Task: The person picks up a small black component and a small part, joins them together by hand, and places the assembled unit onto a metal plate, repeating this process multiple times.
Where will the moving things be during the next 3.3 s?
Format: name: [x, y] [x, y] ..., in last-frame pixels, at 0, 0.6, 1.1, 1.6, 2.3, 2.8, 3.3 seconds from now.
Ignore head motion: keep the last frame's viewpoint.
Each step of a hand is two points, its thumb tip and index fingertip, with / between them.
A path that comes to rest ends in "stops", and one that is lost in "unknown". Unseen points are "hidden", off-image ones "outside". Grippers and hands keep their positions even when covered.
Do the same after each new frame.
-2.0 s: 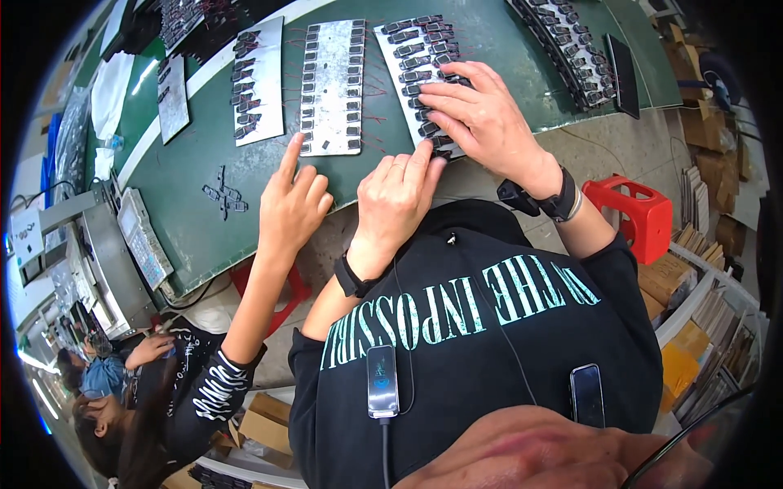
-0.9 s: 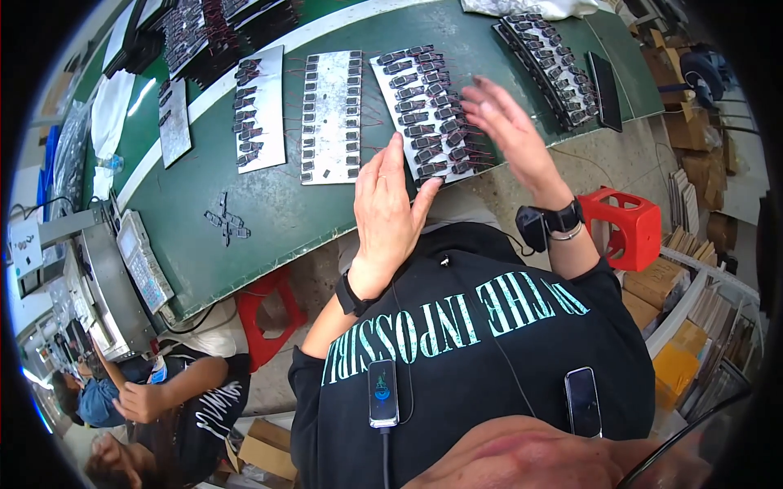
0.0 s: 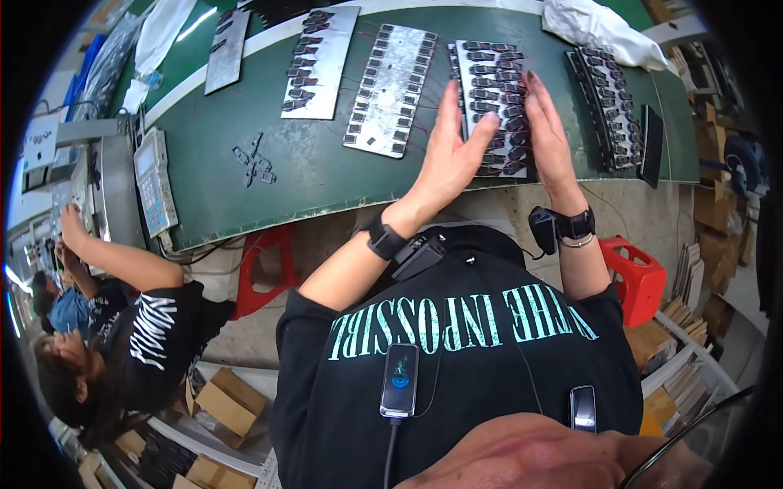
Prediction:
stack of metal plates filled with black assemblies: [492, 108] [517, 100] [513, 51] stops
metal plate with two rows of small wired parts: [390, 90] [390, 90] [387, 91] [396, 106] [390, 97] stops
left hand: [497, 119]/[462, 84] [379, 176]/[380, 160] [373, 186]/[381, 165] [421, 192]/[429, 173] [223, 153]/[218, 148] [273, 130]/[265, 118] [293, 142]/[278, 131]
right hand: [532, 96]/[527, 76] [529, 60]/[530, 29] [418, 26]/[414, 17] [399, 42]/[387, 38] [409, 29]/[410, 23] stops

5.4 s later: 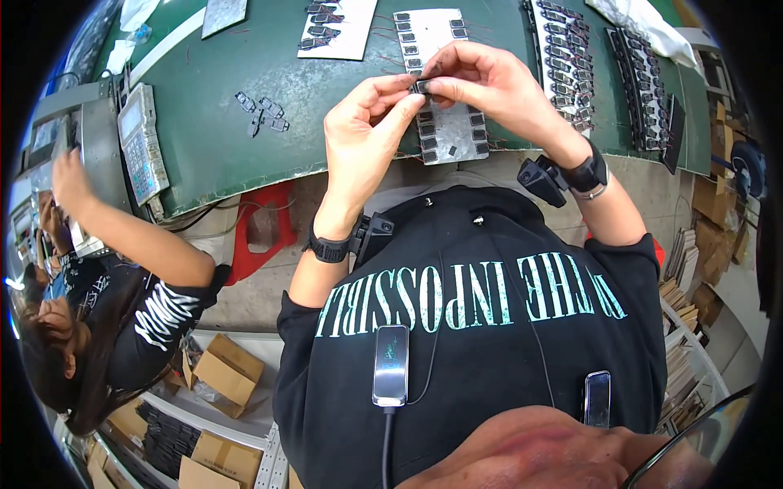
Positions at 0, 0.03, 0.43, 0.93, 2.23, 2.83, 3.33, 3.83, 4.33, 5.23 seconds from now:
black plastic housing: [418, 88] [419, 87] [410, 79] [417, 89] [414, 88] [417, 91] [421, 95] [424, 98] [418, 102] [455, 16]
small black wired part: [423, 86] [423, 85] [413, 76] [420, 86] [418, 86] [419, 90] [423, 94] [426, 99] [419, 101] [454, 16]
left hand: [417, 102]/[412, 81] [416, 101]/[411, 79] [407, 90]/[402, 70] [413, 100]/[408, 77] [410, 101]/[406, 74] [413, 104]/[410, 80] [419, 108]/[415, 86] [422, 110]/[419, 93] [417, 108]/[407, 95] [320, 123]/[319, 109]
right hand: [433, 87]/[425, 79] [432, 88]/[425, 78] [431, 77]/[425, 65] [430, 79]/[423, 79] [436, 94]/[426, 75] [436, 98]/[429, 81] [438, 100]/[432, 83] [444, 105]/[434, 90] [436, 105]/[427, 86] [474, 26]/[468, 17]

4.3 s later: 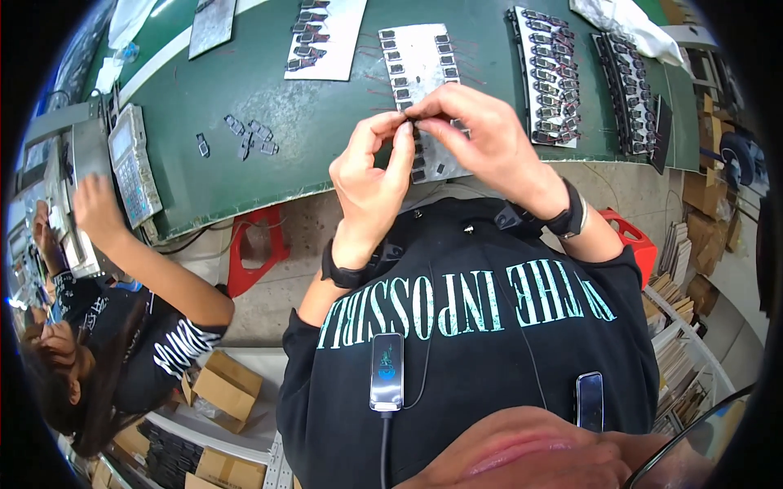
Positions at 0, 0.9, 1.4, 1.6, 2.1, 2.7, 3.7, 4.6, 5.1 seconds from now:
black plastic housing: [410, 121] [445, 29] [443, 29] [427, 35] [439, 33] [450, 32] [435, 36] [435, 36] [428, 38]
black plastic housing: hidden hidden [289, 138] [314, 137] [332, 132] [341, 117] [396, 110] [405, 120] [383, 85]
small black wired part: [411, 121] [444, 29] [442, 29] [427, 35] [439, 34] [451, 33] hidden hidden hidden
small black wired part: hidden hidden hidden hidden hidden [465, 46] [407, 120] [404, 124] [390, 84]
left hand: [409, 128]/[399, 114] [313, 146]/[311, 132] [301, 161]/[298, 149] [322, 154]/[314, 144] [330, 152]/[316, 143] [344, 144]/[330, 129] [400, 134]/[392, 109] [397, 131]/[395, 116] [372, 98]/[369, 85]
right hand: [428, 125]/[418, 106] [464, 39]/[459, 30] [463, 42]/[457, 32] [451, 42]/[447, 32] [459, 41]/[454, 31] [473, 45]/[469, 33] [420, 117]/[413, 110] [414, 128]/[407, 113] [446, 33]/[441, 22]

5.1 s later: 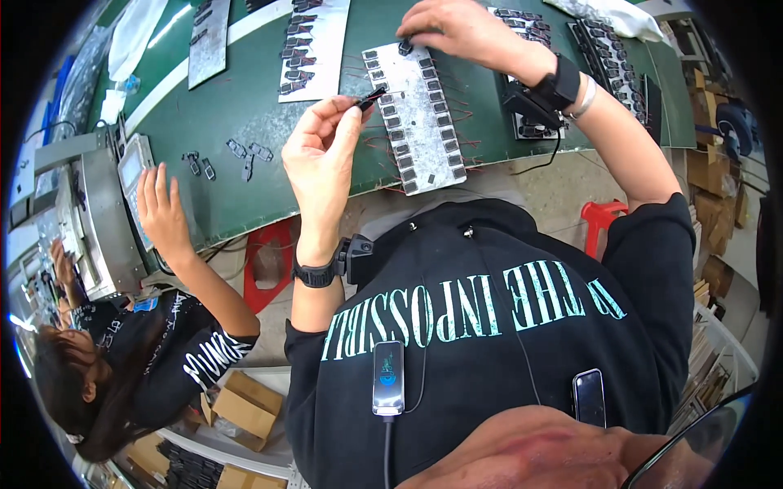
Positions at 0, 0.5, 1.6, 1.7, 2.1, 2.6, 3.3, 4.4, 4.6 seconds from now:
black plastic housing: [405, 48] [406, 48] [435, 44] stops
black plastic housing: [371, 98] [359, 92] [412, 56] [439, 59] stops
black plastic housing: hidden hidden hidden [267, 152] [291, 148] [319, 145] [404, 125] [416, 128] [427, 126]
small black wired part: hidden hidden [485, 72] [496, 72] [472, 102] [464, 148] [405, 122] [417, 126] [427, 125]
left hand: [356, 113]/[352, 102] [345, 104]/[339, 93] [407, 56]/[401, 51] [382, 66]/[374, 62] [308, 157]/[298, 150] [327, 152]/[311, 149] [394, 132]/[392, 116] [408, 131]/[410, 120] [416, 131]/[417, 121]
right hand: [418, 41]/[412, 31] [426, 51]/[421, 40] [496, 78]/[486, 64] [506, 79]/[496, 66] [484, 103]/[473, 91] [473, 149]/[465, 136] [418, 124]/[410, 114] [431, 126]/[424, 117] [434, 125]/[425, 113]

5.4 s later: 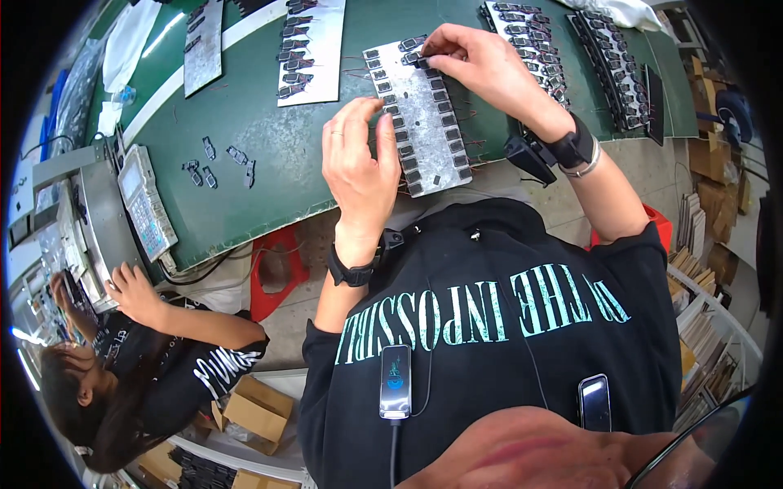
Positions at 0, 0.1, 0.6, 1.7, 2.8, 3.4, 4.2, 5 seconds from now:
black plastic housing: [250, 174] [250, 174] [250, 174] [246, 177] [355, 140] [390, 139] [399, 118] hidden
small black wired part: hidden hidden hidden [476, 74] [373, 143] [392, 134] [400, 117] hidden
left hand: [384, 119]/[376, 104] [392, 119]/[386, 101] [400, 108]/[413, 83] [259, 177]/[249, 172] [352, 153]/[337, 140] [384, 148]/[380, 128] [377, 120]/[377, 112] [289, 29]/[285, 30]
right hand: [431, 59]/[426, 49] [429, 59]/[425, 48] [436, 62]/[433, 54] [486, 76]/[476, 60] [390, 139]/[382, 130] [401, 130]/[398, 125] [420, 123]/[409, 108] [453, 87]/[448, 78]

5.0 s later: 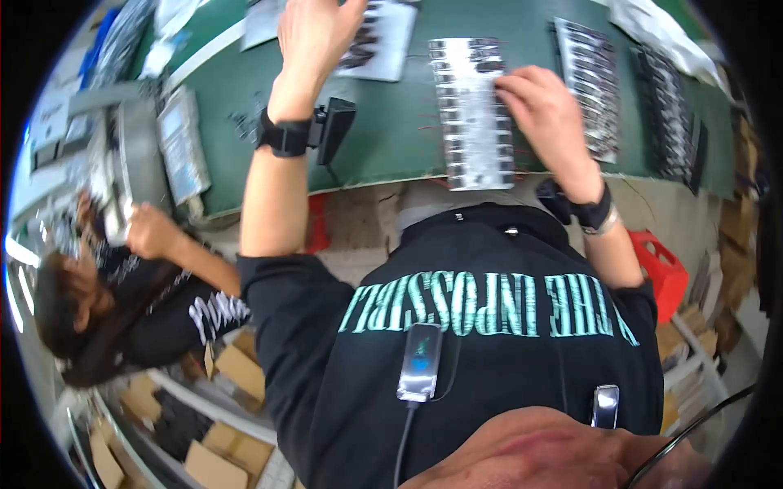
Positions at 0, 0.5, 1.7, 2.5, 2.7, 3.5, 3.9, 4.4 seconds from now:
black plastic housing: [287, 118] [288, 119] [439, 120] [440, 124] [431, 113] [377, 1] hidden hidden
black plastic housing: hidden hidden hidden hidden hidden hidden [257, 133] [263, 104]
small black wired part: hidden [503, 82] [443, 118] [442, 123] [430, 113] hidden hidden hidden
small black wired part: hidden hidden hidden hidden hidden [481, 83] [493, 98] [495, 84]
left hand: [352, 3]/[348, 3] [290, 116]/[277, 123] [446, 130]/[443, 98] [444, 134]/[427, 71] [432, 126]/[419, 70] [366, 8]/[364, 8] [321, 47]/[317, 47] [269, 104]/[260, 106]
right hand: [503, 92]/[500, 83] [512, 84]/[509, 72] [458, 115]/[451, 108] [450, 122]/[445, 114] [442, 120]/[434, 102] [500, 86]/[496, 75] [503, 97]/[504, 87] [504, 90]/[502, 79]

